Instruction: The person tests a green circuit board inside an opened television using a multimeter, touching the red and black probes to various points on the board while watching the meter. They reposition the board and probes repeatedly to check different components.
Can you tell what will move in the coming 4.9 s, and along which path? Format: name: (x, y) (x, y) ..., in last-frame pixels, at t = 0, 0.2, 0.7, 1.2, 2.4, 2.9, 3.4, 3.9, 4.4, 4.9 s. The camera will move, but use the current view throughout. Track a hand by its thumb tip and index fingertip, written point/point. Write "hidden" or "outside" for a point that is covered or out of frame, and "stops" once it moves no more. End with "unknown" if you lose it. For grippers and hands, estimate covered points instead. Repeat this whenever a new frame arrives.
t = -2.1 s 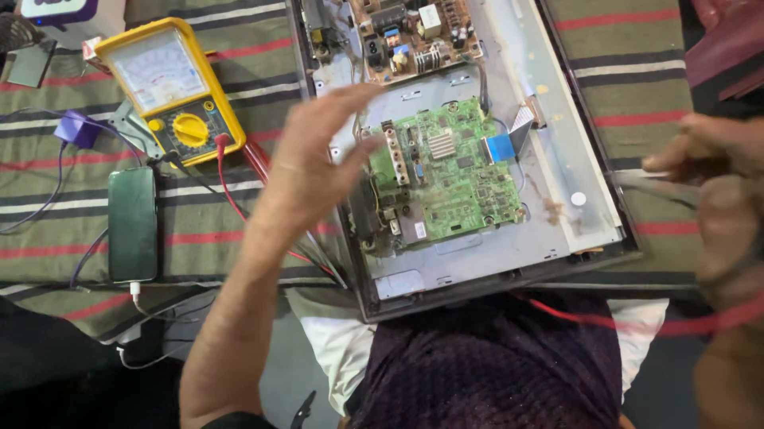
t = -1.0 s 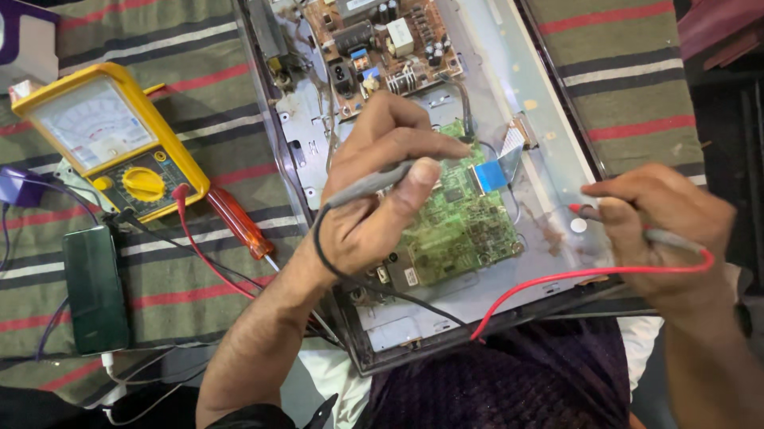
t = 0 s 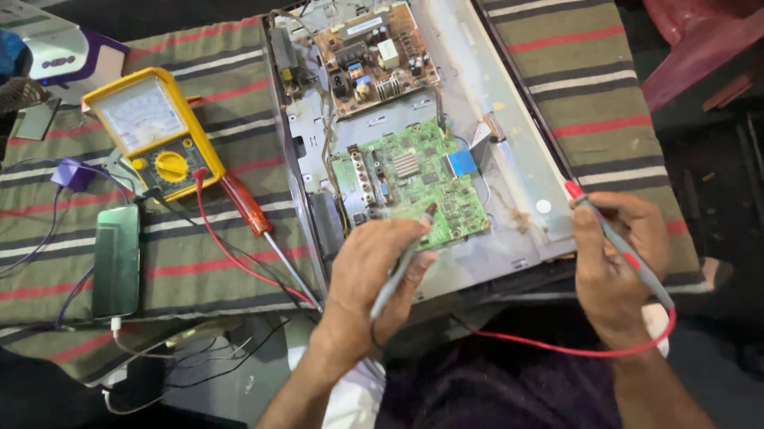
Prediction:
red-tipped multimeter probe: (618, 242) (609, 241) (588, 231) (560, 205) (541, 207) (539, 207) (537, 204) (537, 201) (531, 178) (530, 173)
black-tipped multimeter probe: (401, 265) (418, 262) (419, 220) (426, 207) (425, 194) (435, 175) (426, 150) (431, 145) (441, 133) (439, 126)
left hand: (429, 258)/(422, 227) (435, 250)/(436, 216) (449, 213)/(442, 192) (453, 204)/(447, 193) (450, 194)/(446, 187) (452, 179)/(442, 183) (452, 163)/(435, 169) (456, 160)/(436, 167) (464, 155)/(449, 159) (464, 151)/(449, 155)
right hand: (581, 208)/(594, 204) (573, 215)/(593, 202) (549, 210)/(556, 196) (521, 191)/(516, 188) (499, 201)/(499, 190) (500, 199)/(498, 189) (500, 195)/(498, 186) (499, 193)/(499, 182) (512, 175)/(510, 175) (512, 171)/(516, 174)

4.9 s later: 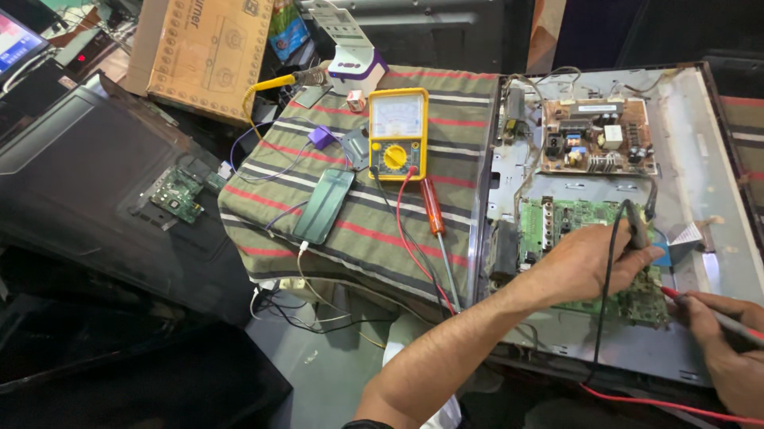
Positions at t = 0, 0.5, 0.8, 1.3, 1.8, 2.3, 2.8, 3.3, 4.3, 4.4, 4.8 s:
red-tipped multimeter probe: (716, 317) (730, 316) (730, 310) (733, 307) (733, 309) (741, 314) (741, 312) (743, 313) outside outside outside
black-tipped multimeter probe: (635, 226) (578, 214) (372, 165) (392, 169) (390, 139) (396, 147) (398, 164) (397, 165) (613, 312) (612, 314) (627, 327)
left hand: (655, 259)/(631, 256) (610, 231)/(619, 220) (376, 159)/(380, 141) (390, 164)/(392, 159) (406, 147)/(392, 142) (395, 152)/(396, 143) (390, 162)/(397, 160) (391, 162)/(395, 163) (660, 311)/(696, 284) (658, 315)/(695, 289) (635, 325)/(699, 312)
right hand: (693, 305)/(695, 311) (711, 304)/(706, 306) (723, 306)/(712, 298) (726, 305)/(718, 298) (725, 306)/(721, 300) (727, 308)/(716, 306) (727, 303)/(714, 303) (725, 301)/(714, 295) outside/(762, 315) (762, 347)/(759, 316) (753, 331)/(729, 309)

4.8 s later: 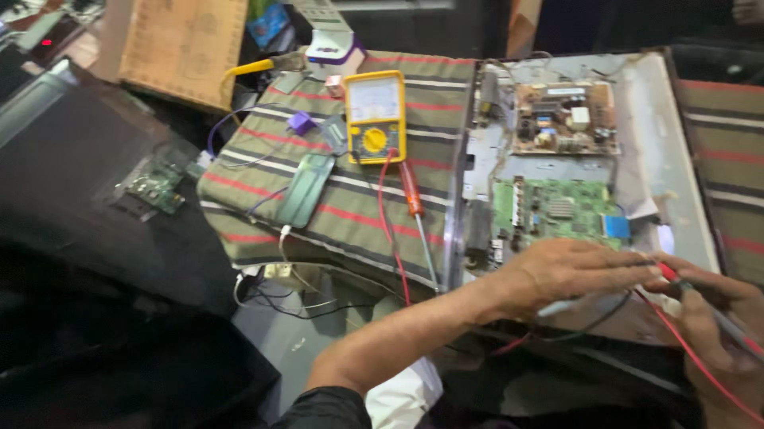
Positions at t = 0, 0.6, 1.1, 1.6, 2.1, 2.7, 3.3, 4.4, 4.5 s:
red-tipped multimeter probe: (714, 312) (705, 305) (744, 348) (704, 326) (708, 330) (706, 339) (684, 326) stops
black-tipped multimeter probe: (585, 292) (588, 296) (456, 299) (520, 253) (540, 243) (557, 280) (563, 279) stops
left hand: (592, 290)/(645, 274) (595, 287)/(639, 275) (502, 313)/(534, 306) (551, 272)/(558, 256) (571, 260)/(575, 245) (592, 290)/(600, 269) (594, 282)/(603, 260) stops
right hand: (694, 292)/(674, 274) (687, 291)/(667, 270) (717, 311)/(719, 292) (660, 290)/(657, 278) (662, 292)/(660, 293) (659, 299)/(658, 292) (640, 290)/(643, 276) stops

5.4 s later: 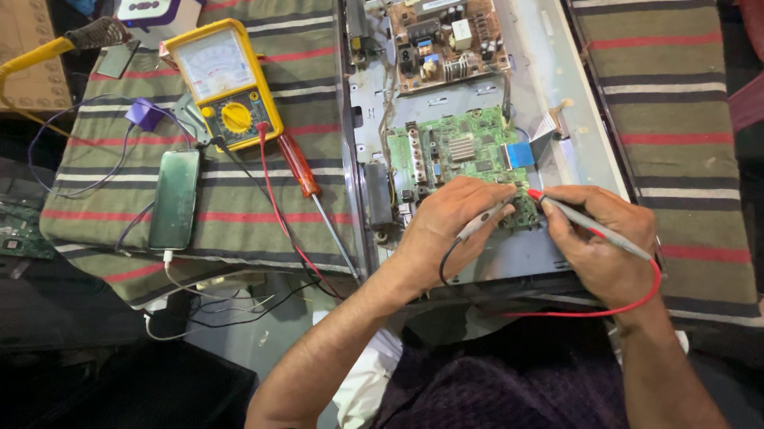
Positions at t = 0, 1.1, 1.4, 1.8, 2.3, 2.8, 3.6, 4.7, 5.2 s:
red-tipped multimeter probe: (590, 224) (576, 199) (578, 201) (614, 197) (603, 153) (596, 152) (568, 153) (592, 156) (598, 179)
black-tipped multimeter probe: (485, 217) (490, 205) (491, 204) (483, 217) (484, 217) (485, 215) (492, 204) (487, 213) (478, 192)
left hand: (510, 215)/(516, 190) (506, 209)/(510, 186) (505, 208)/(509, 188) (503, 215)/(511, 193) (505, 214)/(511, 188) (507, 215)/(511, 193) (508, 211)/(510, 188) (505, 212)/(512, 189) (507, 192)/(508, 175)
right hand: (545, 206)/(547, 190) (550, 194)/(549, 188) (549, 194)/(547, 185) (572, 189)/(568, 170) (561, 153)/(551, 163) (551, 159)/(546, 162) (555, 148)/(554, 157) (544, 162)/(541, 166) (548, 177)/(544, 173)

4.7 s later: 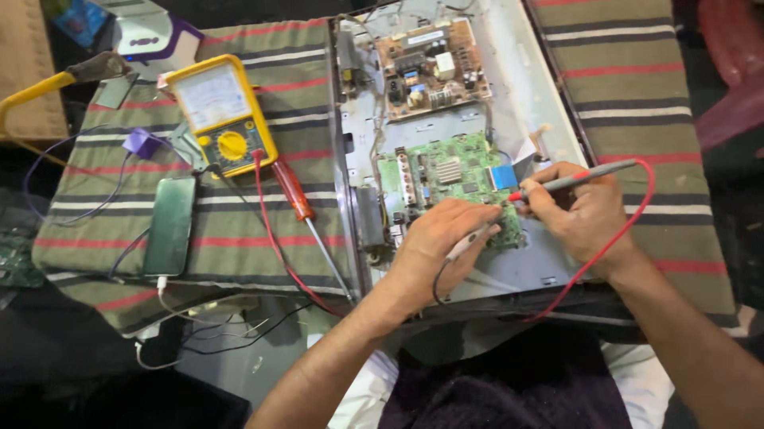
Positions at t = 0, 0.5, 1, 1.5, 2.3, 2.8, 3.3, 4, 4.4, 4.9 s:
red-tipped multimeter probe: (572, 180) (579, 201) (575, 220) (573, 221) (575, 220) (574, 217) (557, 201) (569, 206) (569, 207) (581, 216)
black-tipped multimeter probe: (474, 236) (465, 216) (468, 189) (471, 192) (474, 192) (477, 190) (483, 180) (485, 184) (485, 185) (477, 191)
left hand: (492, 235)/(497, 213) (493, 215)/(493, 199) (493, 198)/(489, 198) (495, 199)/(490, 198) (496, 200)/(493, 195) (495, 200)/(492, 195) (503, 194)/(495, 191) (504, 195)/(498, 190) (504, 195)/(498, 190) (498, 200)/(493, 193)
right hand: (527, 186)/(525, 190) (532, 201)/(528, 196) (529, 217)/(528, 203) (527, 218)/(526, 203) (527, 217)/(529, 204) (529, 215)/(528, 201) (542, 206)/(538, 199) (540, 209)/(537, 199) (537, 207)/(534, 195) (534, 210)/(534, 201)

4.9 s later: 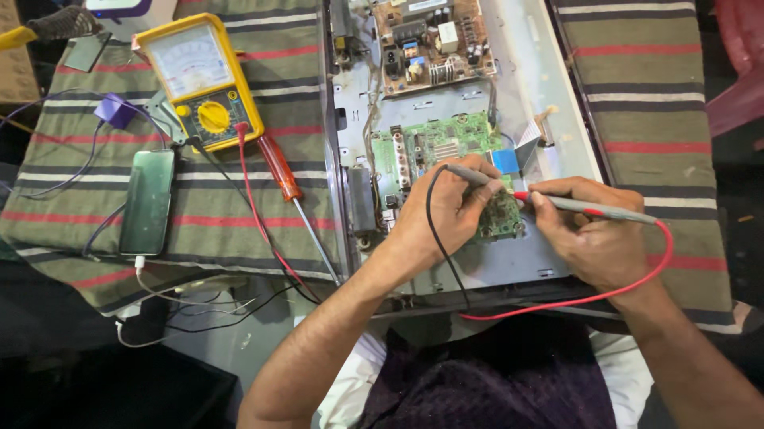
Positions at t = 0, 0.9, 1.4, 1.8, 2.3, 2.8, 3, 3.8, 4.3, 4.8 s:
red-tipped multimeter probe: (584, 207) (583, 207) (569, 193) (587, 201) (609, 216) (608, 217) (611, 218) (529, 225) (517, 223) (516, 222)
black-tipped multimeter probe: (476, 178) (479, 178) (486, 170) (483, 175) (337, 135) (370, 128) (380, 144) (399, 184) stops
left hand: (499, 187)/(493, 179) (499, 188)/(496, 183) (504, 183)/(498, 178) (504, 184)/(501, 179) (380, 140)/(392, 131) (405, 143)/(414, 137) (413, 160)/(423, 152) (428, 198)/(432, 184) stops
right hand: (534, 198)/(535, 189) (534, 199)/(535, 188) (544, 192)/(543, 190) (540, 196)/(541, 188) (557, 191)/(556, 183) (555, 196)/(554, 186) (557, 197)/(556, 187) (483, 207)/(482, 194) (477, 207)/(476, 194) (475, 206)/(474, 193)

